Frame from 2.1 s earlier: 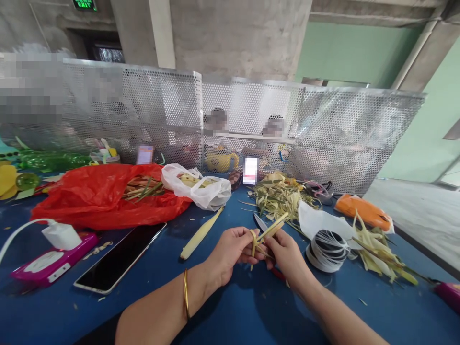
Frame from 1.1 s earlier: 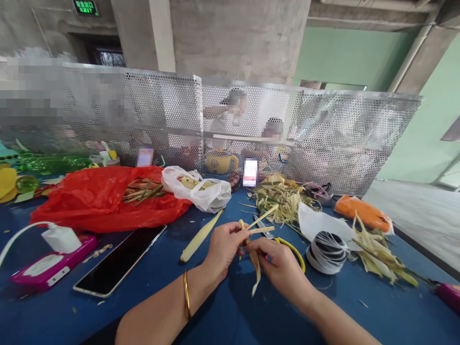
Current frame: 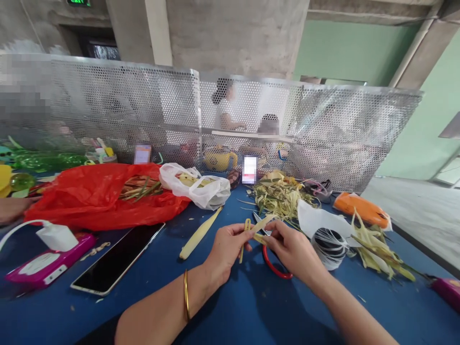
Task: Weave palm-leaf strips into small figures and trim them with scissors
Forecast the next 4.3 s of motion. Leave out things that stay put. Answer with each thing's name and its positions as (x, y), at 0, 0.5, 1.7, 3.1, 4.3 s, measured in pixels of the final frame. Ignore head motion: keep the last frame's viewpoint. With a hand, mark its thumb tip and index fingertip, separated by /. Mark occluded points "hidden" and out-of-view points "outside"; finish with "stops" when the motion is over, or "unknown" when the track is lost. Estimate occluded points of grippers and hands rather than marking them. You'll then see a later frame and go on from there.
woven palm-leaf strip figure: (252, 231) (253, 229) (259, 233) (268, 256) (263, 242)
left hand: (258, 231)/(258, 231) (260, 230)/(262, 231) (259, 234)/(262, 233) (271, 261)/(272, 269) (268, 243)/(264, 257)
right hand: (266, 235)/(265, 234) (280, 243)/(262, 227) (263, 235)/(272, 254) (275, 218)/(281, 231) (270, 222)/(268, 233)

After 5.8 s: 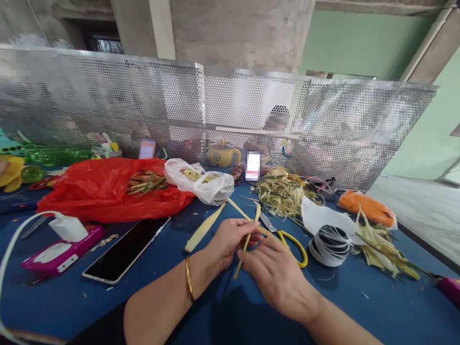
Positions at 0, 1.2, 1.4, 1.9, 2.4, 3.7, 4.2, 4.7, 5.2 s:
woven palm-leaf strip figure: (254, 226) (264, 237) (265, 239) (264, 245) (269, 254) (256, 230) (256, 230) (257, 230) (257, 226)
left hand: (263, 222)/(261, 228) (270, 234)/(266, 244) (270, 239)/(266, 248) (272, 249)/(265, 266) (276, 260)/(272, 273) (267, 231)/(264, 234) (265, 228)/(261, 231) (259, 227)/(259, 229) (261, 221)/(262, 225)
right hand: (250, 262)/(243, 257) (270, 222)/(270, 231) (272, 220)/(277, 235) (264, 233)/(265, 239) (269, 228)/(274, 239) (252, 257)/(248, 258) (254, 256)/(248, 261) (264, 234)/(268, 247) (268, 225)/(266, 222)

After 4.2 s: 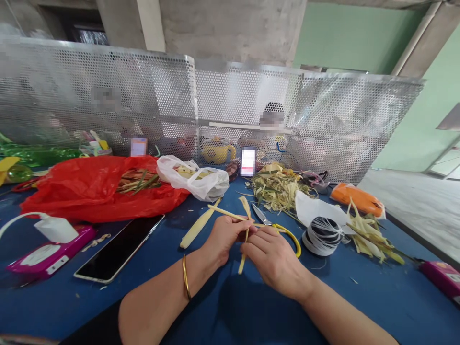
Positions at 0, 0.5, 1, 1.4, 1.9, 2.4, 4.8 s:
woven palm-leaf strip figure: (249, 223) (251, 224) (251, 220) (257, 221) (264, 220) (259, 226) hidden
left hand: (258, 222)/(255, 225) (254, 221)/(253, 223) (254, 215)/(256, 219) (258, 221)/(262, 220) (252, 212)/(261, 225) (262, 224)/(263, 231) (248, 223)/(253, 234)
right hand: (248, 249)/(243, 254) (258, 227)/(262, 240) (261, 218)/(259, 215) (266, 215)/(264, 222) (273, 211)/(269, 217) (264, 217)/(261, 223) (223, 217)/(238, 215)

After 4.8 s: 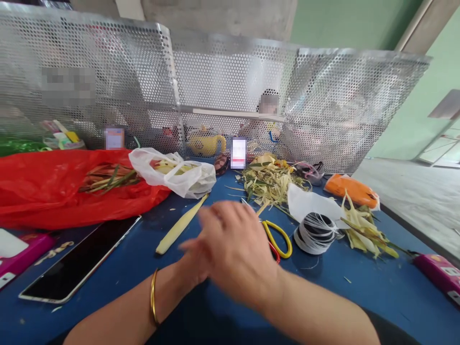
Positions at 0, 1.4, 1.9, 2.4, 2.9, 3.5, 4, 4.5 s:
woven palm-leaf strip figure: hidden (224, 224) (228, 220) (229, 219) (233, 220) stops
left hand: (233, 224)/(238, 236) (230, 215)/(233, 219) (234, 219)/(234, 217) (239, 225)/(236, 221) (238, 220)/(237, 216) (240, 223)/(238, 218) (243, 225)/(241, 222) (240, 222)/(237, 220)
right hand: (197, 224)/(218, 218) (228, 236)/(225, 237) (233, 227)/(232, 231) (225, 235)/(223, 240) (239, 218)/(240, 224) (241, 216)/(240, 222) (243, 221)/(247, 229) (244, 223)/(243, 220)

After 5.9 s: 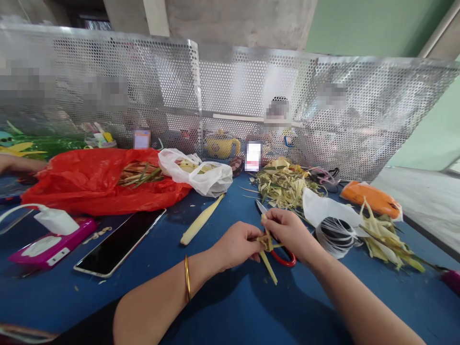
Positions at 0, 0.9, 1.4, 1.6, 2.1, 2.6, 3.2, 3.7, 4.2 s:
woven palm-leaf strip figure: (265, 242) (257, 229) (251, 222) (250, 217) (251, 219) (254, 224) (250, 222) (251, 224) (254, 225)
left hand: (268, 246)/(268, 251) (264, 225)/(262, 231) (261, 221)/(255, 226) (259, 220)/(253, 226) (260, 221)/(248, 232) (263, 225)/(257, 230) (257, 216)/(252, 221) (260, 217)/(250, 223) (261, 212)/(260, 230)
right hand: (262, 219)/(268, 227) (267, 206)/(273, 215) (265, 215)/(262, 215) (245, 241)/(243, 243) (252, 235)/(248, 243) (243, 248)/(241, 258) (241, 252)/(238, 256) (263, 220)/(269, 232) (265, 211)/(267, 225)

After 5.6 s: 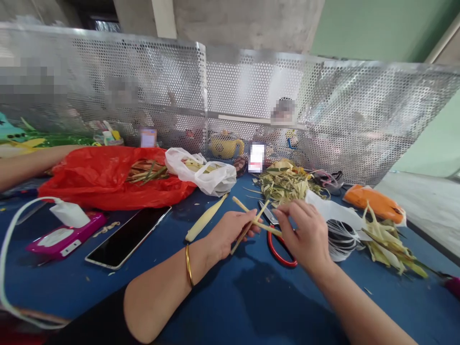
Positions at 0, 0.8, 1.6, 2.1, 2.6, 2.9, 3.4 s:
woven palm-leaf strip figure: (254, 221) (254, 218) (258, 221) (257, 216) (261, 209) stops
left hand: (260, 210)/(263, 224) (264, 217)/(260, 216) (266, 218)/(263, 225) (258, 209)/(263, 213) (257, 202)/(260, 210) (260, 209)/(265, 211) (264, 213)/(267, 214)
right hand: (273, 212)/(273, 219) (251, 237)/(258, 252) (270, 208)/(270, 217) (255, 223)/(257, 234) (269, 217)/(270, 227) (269, 214)/(271, 225) (270, 217)/(266, 221)

